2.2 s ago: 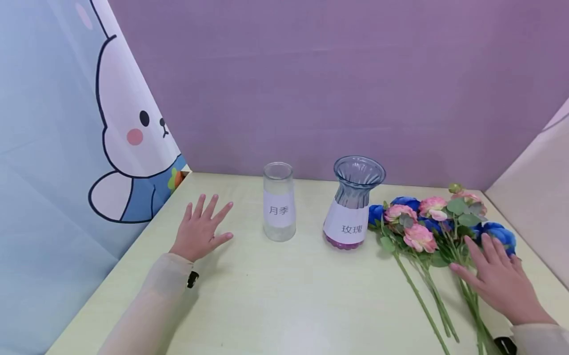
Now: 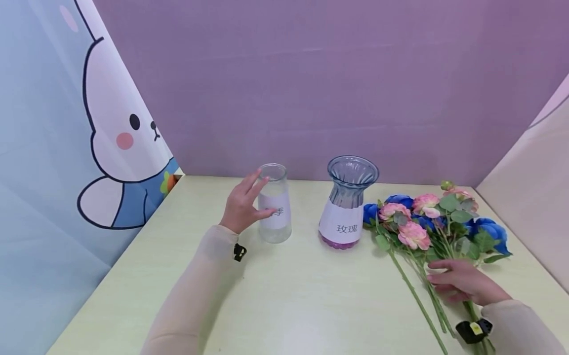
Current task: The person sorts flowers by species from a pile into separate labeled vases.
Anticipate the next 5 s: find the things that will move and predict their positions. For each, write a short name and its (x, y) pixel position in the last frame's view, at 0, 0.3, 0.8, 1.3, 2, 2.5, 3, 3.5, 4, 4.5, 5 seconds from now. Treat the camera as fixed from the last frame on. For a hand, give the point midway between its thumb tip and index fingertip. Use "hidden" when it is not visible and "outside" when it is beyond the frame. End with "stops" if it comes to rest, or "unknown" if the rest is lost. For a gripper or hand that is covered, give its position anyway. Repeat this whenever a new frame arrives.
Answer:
short pink rose stem: (413, 242) (413, 242) (412, 242) (413, 236) (440, 228) (439, 236) (418, 243) (398, 237) (400, 222) (399, 209) (398, 180)
right hand: (427, 272) (424, 275) (420, 280) (418, 274) (411, 249) (395, 246) (366, 243) (347, 232) (346, 216) (343, 198) (338, 177)

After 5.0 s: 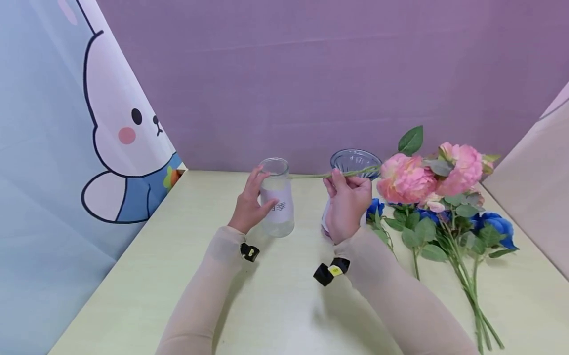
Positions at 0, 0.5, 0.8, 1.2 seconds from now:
short pink rose stem: (402, 174) (388, 134) (374, 112) (349, 88)
right hand: (340, 170) (327, 148) (315, 136) (302, 128)

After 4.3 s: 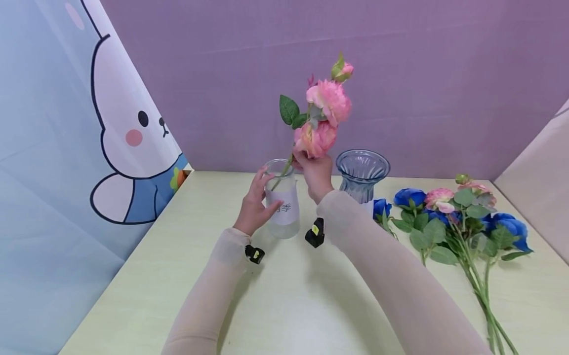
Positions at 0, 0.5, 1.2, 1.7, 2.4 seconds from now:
short pink rose stem: (314, 125) (305, 139) (283, 154) stops
right hand: (293, 147) (290, 161) (298, 183) (307, 214) (365, 261)

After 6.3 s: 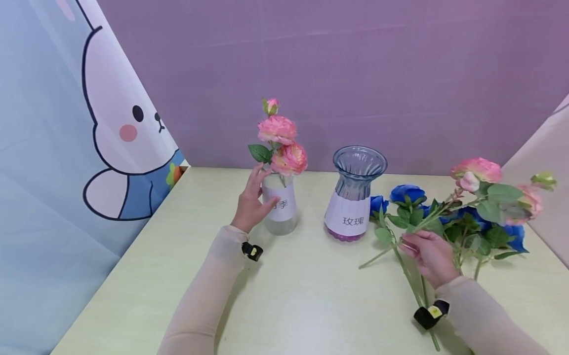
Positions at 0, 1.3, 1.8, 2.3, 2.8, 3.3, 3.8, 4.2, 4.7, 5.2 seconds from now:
tall branching pink rose stem: hidden (437, 230) (434, 228) (434, 212) (431, 207) (435, 196) (431, 185) (423, 163) (391, 122) (352, 94)

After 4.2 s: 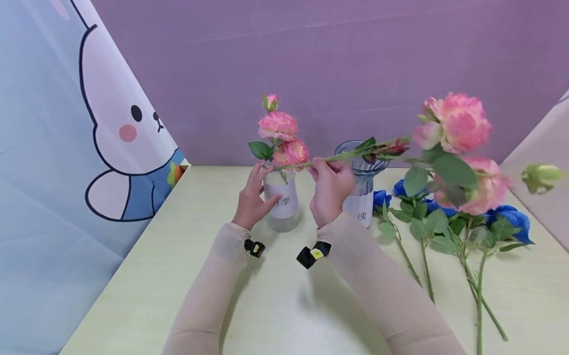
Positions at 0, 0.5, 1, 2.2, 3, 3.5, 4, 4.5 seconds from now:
tall branching pink rose stem: (427, 156) (394, 115) (353, 87) (325, 96) (326, 105) (313, 115) (313, 100) (303, 127)
right hand: (319, 157) (304, 152) (291, 149) (286, 143) (290, 146) (286, 153) (293, 147) (283, 162)

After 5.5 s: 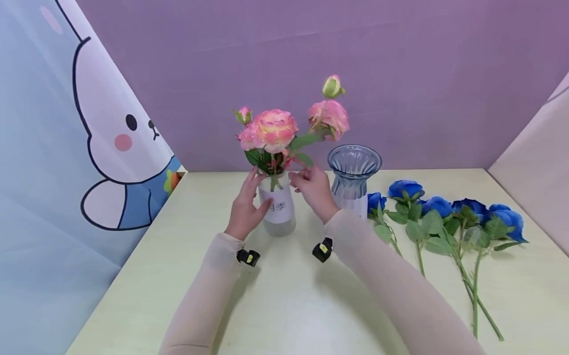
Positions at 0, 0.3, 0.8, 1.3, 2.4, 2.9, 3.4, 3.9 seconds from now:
blue rose stem: (389, 234) (389, 234) (389, 234) (389, 234) (389, 234) (389, 234) (390, 233) (412, 213)
left hand: (266, 187) (268, 194) (309, 205) (332, 193) (346, 187) (346, 184) stops
right hand: (288, 167) (289, 189) (319, 236) (363, 243) (403, 235) (398, 249) (397, 259) (402, 237)

